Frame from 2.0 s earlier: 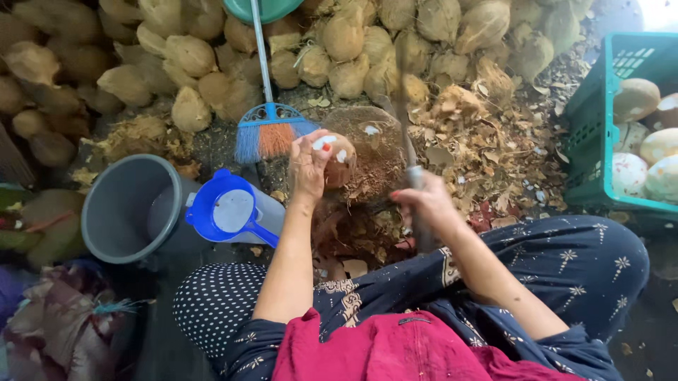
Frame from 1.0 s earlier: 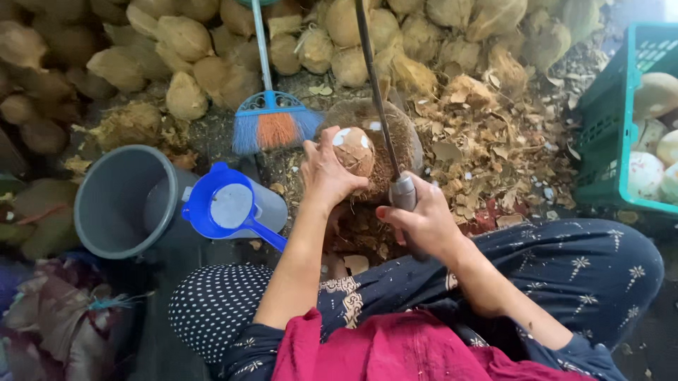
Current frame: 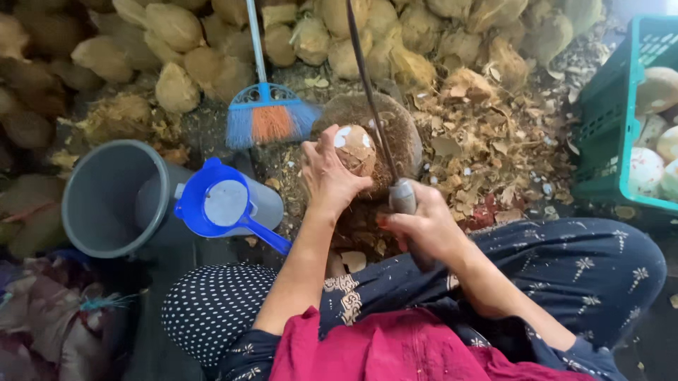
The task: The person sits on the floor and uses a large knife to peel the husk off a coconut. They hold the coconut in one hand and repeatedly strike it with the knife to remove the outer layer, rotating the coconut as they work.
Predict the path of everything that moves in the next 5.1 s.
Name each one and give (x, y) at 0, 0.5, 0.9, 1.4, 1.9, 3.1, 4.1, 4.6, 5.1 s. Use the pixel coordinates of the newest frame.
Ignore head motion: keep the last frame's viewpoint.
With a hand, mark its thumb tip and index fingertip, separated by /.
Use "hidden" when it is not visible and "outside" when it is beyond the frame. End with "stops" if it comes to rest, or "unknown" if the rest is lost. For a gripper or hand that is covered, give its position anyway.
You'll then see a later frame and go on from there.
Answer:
large curved knife: (379, 125) (379, 125) (383, 165) (380, 159) (377, 123) (390, 156) (389, 165) (389, 159) (369, 140)
left hand: (364, 182)/(336, 129) (367, 182)/(336, 132) (365, 183)/(336, 132) (366, 184)/(337, 133) (355, 191)/(327, 130) (362, 144)/(325, 122) (368, 184)/(334, 121) (376, 178)/(344, 121) (374, 177)/(341, 125)
right hand: (383, 224)/(390, 218) (380, 228)/(391, 221) (380, 222)/(387, 219) (377, 219)/(383, 220) (378, 213)/(387, 201) (388, 210)/(393, 210) (384, 225)/(393, 216) (389, 221)/(394, 209) (379, 212)/(389, 194)

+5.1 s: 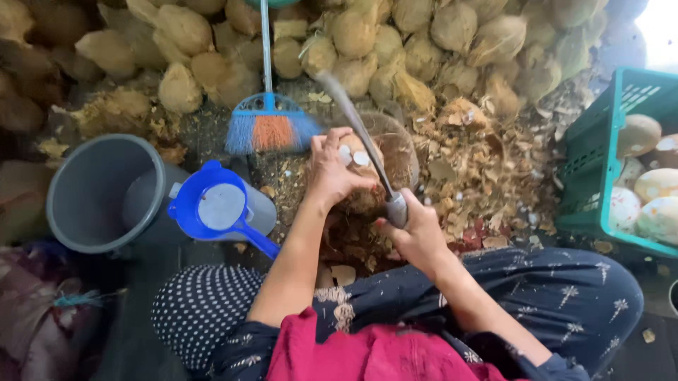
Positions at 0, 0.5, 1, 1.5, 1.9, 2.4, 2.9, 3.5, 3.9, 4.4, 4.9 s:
large curved knife: (372, 155) (373, 169) (389, 166) (366, 159) (376, 160) (376, 150) (403, 150) (381, 166) (397, 161) (383, 153) (394, 148)
right hand: (376, 224)/(387, 208) (381, 225)/(391, 217) (386, 224)/(391, 216) (383, 223)/(394, 212) (385, 224)/(393, 215) (382, 219)/(393, 210) (392, 239)/(399, 229) (379, 228)/(392, 224) (379, 224)/(391, 222) (385, 232)/(390, 212) (384, 227)/(397, 219)

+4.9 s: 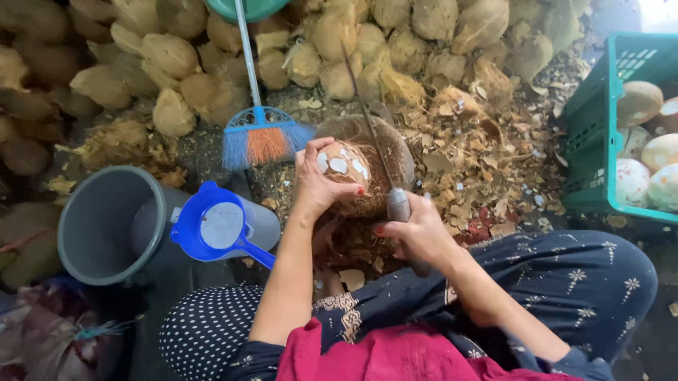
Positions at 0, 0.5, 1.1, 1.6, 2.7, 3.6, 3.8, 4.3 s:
large curved knife: (378, 150) (344, 159) (370, 167) (363, 163) (356, 162) (395, 156) (386, 177) (368, 148)
right hand: (377, 231)/(390, 221) (373, 241)/(380, 230) (386, 234)/(389, 220) (379, 228)/(382, 212) (368, 232)/(383, 221) (394, 214)/(401, 208) (393, 228)/(398, 218) (373, 216)/(391, 209)

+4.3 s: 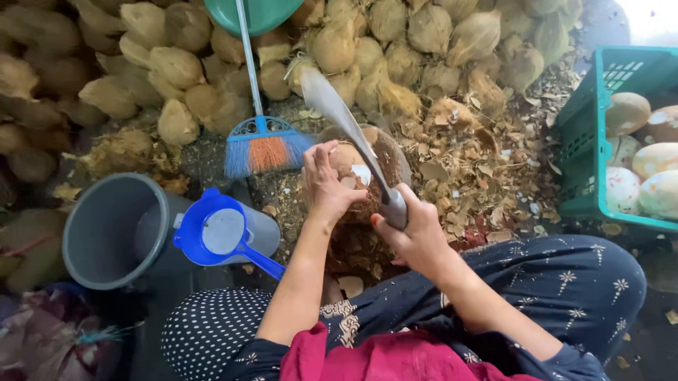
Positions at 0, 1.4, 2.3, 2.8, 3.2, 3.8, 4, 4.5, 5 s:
partly shelled brown coconut: (344, 170) (340, 173) (341, 173) (339, 176) (338, 180) (344, 173) (336, 174) (304, 171) (298, 175)
large curved knife: (367, 152) (388, 165) (369, 168) (367, 171) (383, 178) (387, 153) (382, 162) (380, 155) (386, 169)
left hand: (365, 195)/(337, 145) (366, 195)/(329, 151) (364, 203)/(326, 158) (362, 204)/(326, 157) (364, 202)/(323, 163) (373, 198)/(326, 150) (363, 191)/(314, 152) (328, 184)/(273, 151) (325, 193)/(272, 153)
right hand: (372, 218)/(389, 211) (387, 216)/(391, 210) (370, 231)/(378, 221) (369, 231)/(374, 222) (386, 240)/(394, 232) (394, 214)/(399, 201) (396, 222)/(404, 208) (379, 222)/(388, 199) (386, 230)/(391, 219)

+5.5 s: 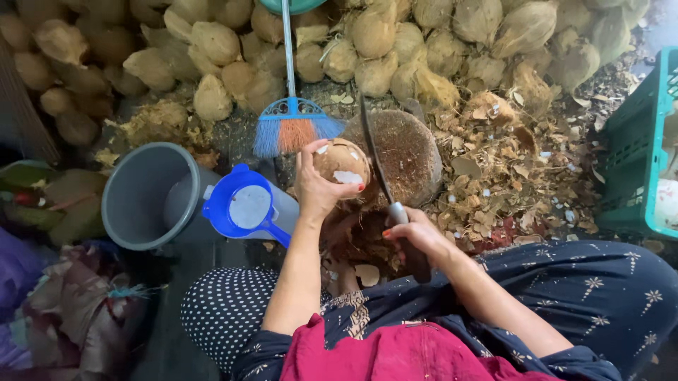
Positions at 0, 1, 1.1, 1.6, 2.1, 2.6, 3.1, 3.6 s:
large curved knife: (380, 178) (374, 176) (378, 166) (387, 160) (400, 134) (381, 131) (382, 131) (373, 169)
right hand: (384, 232)/(386, 225) (374, 232)/(381, 231) (378, 225)/(386, 223) (384, 223)/(390, 220) (383, 216)/(396, 217) (384, 219)/(393, 209) (380, 220)/(392, 211) (371, 227)/(383, 221)

